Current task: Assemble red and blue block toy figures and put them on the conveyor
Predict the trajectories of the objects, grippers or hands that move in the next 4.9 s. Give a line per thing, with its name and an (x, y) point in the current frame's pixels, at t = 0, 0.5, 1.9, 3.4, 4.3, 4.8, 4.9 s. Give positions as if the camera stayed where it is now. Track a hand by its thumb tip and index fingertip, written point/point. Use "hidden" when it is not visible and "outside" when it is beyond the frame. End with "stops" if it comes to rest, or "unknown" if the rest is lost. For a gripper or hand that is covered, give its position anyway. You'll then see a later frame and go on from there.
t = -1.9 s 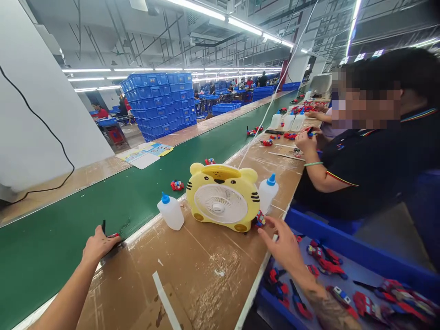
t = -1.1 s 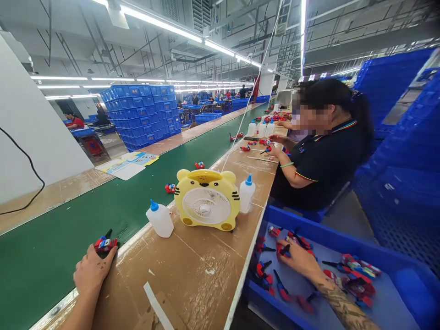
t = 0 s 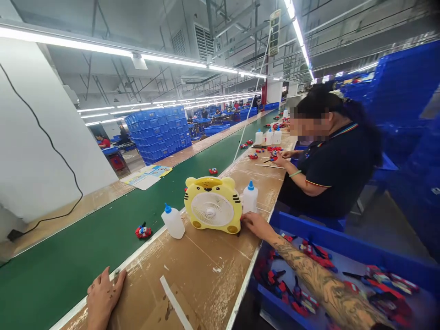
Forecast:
red and blue toy arm with black gun: hidden hidden outside outside outside (141, 316) (140, 276)
red block toy torso: hidden hidden outside (172, 290) (165, 329) (154, 314) (149, 281)
left hand: (121, 270)/(108, 267) (120, 273)/(109, 270) outside outside outside (139, 290)/(120, 291) (142, 264)/(128, 260)
right hand: (245, 224)/(239, 221) (239, 226)/(232, 218) (77, 316)/(79, 309) (163, 286)/(159, 276) outside/(143, 308) (136, 306)/(125, 294) (144, 287)/(142, 264)

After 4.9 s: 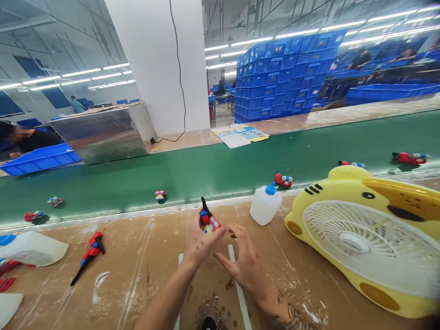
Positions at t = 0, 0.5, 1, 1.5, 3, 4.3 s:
red and blue toy arm with black gun: (205, 214) (235, 186) (246, 181) stops
red block toy torso: (212, 226) (233, 196) (248, 186) stops
red and blue toy arm with black gun: (98, 241) (98, 241) (98, 241) (103, 228) outside (208, 260)
red block toy torso: (160, 196) (160, 196) (160, 196) (171, 197) (236, 275) (215, 277)
left hand: (222, 225)/(211, 210) (232, 189)/(229, 184) (148, 210)/(148, 202) (110, 224)/(110, 226) outside (216, 285)/(213, 259)
right hand: (220, 250)/(225, 228) (227, 240)/(228, 233) (195, 217)/(198, 212) (170, 202)/(174, 195) (245, 284)/(230, 258) (215, 285)/(213, 263)

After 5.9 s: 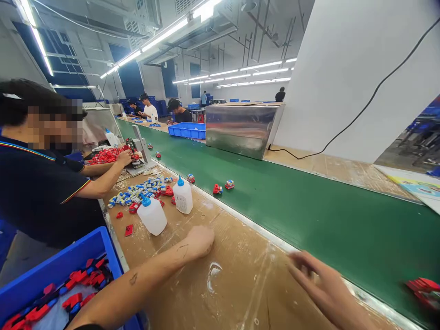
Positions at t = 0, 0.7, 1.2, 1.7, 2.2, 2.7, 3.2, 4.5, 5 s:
red and blue toy arm with black gun: (205, 240) (206, 278) outside hidden hidden outside outside hidden hidden
red block toy torso: (217, 191) (245, 217) outside hidden hidden hidden outside hidden hidden
left hand: (211, 246)/(210, 242) (199, 292)/(202, 281) outside unknown

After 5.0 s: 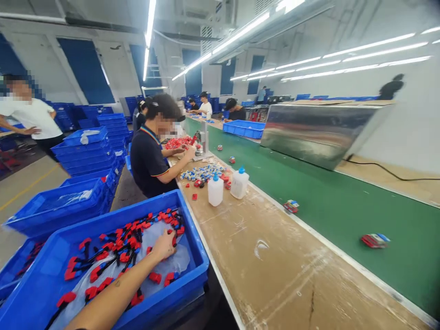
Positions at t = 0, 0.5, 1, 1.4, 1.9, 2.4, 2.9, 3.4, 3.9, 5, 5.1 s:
red and blue toy arm with black gun: hidden hidden (326, 292) (351, 307) outside outside outside hidden outside outside outside
red block toy torso: (375, 241) (375, 241) (395, 254) outside outside outside outside outside outside outside outside
left hand: (177, 244)/(175, 236) (215, 241)/(219, 232) outside/(320, 310) (339, 305)/(351, 300) outside outside outside outside outside unknown

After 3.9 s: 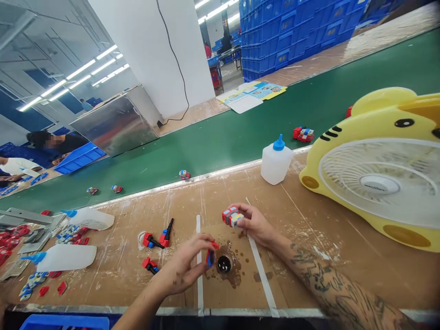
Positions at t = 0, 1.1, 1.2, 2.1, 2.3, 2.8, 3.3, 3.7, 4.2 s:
red and blue toy arm with black gun: (210, 254) (225, 164) (226, 153) (239, 150) stops
red block toy torso: (232, 217) (234, 173) (233, 162) (244, 153) stops
red and blue toy arm with black gun: (150, 266) (150, 266) (150, 266) (150, 271) (151, 272) (173, 257) (182, 266) (193, 252) (222, 273)
red block toy torso: (184, 174) (184, 174) (184, 174) (209, 170) (208, 170) (237, 205) (234, 220) (236, 224) (237, 218)
left hand: (208, 262)/(216, 253) (239, 176)/(230, 167) (238, 166)/(230, 158) (146, 278)/(155, 254) (148, 287)/(159, 269) (178, 261)/(183, 256) (177, 275)/(184, 266) (197, 265)/(200, 242) (216, 278)/(235, 280)
right hand: (237, 222)/(230, 210) (232, 207)/(237, 186) (232, 207)/(236, 187) (200, 173)/(201, 168) (196, 176)/(200, 171) (229, 209)/(227, 199) (236, 223)/(227, 210) (244, 231)/(228, 214) (243, 221)/(232, 207)

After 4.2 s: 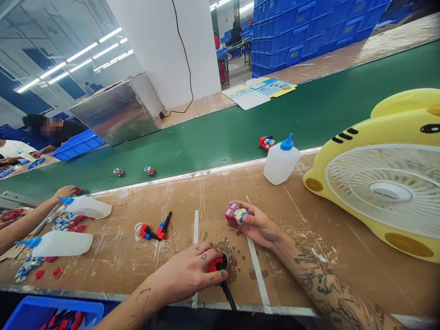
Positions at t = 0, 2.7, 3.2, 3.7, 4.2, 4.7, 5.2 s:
red and blue toy arm with black gun: (219, 270) (252, 146) stops
red block toy torso: (236, 215) (256, 150) stops
red and blue toy arm with black gun: (164, 227) (163, 229) (164, 232) (188, 246) (220, 275) (212, 252) (213, 224)
red block toy torso: (150, 171) (150, 171) (161, 169) (193, 213) (230, 221) (227, 226) (211, 224)
left hand: (212, 274)/(231, 276) (164, 236)/(164, 225) (167, 227)/(171, 233) (187, 262)/(190, 244) (221, 278)/(219, 281) (212, 262)/(216, 247) (217, 232)/(216, 221)
right hand: (244, 219)/(232, 204) (211, 209)/(212, 205) (169, 165)/(173, 165) (230, 208)/(225, 200) (243, 220)/(235, 204) (239, 234)/(236, 214) (231, 236)/(232, 216)

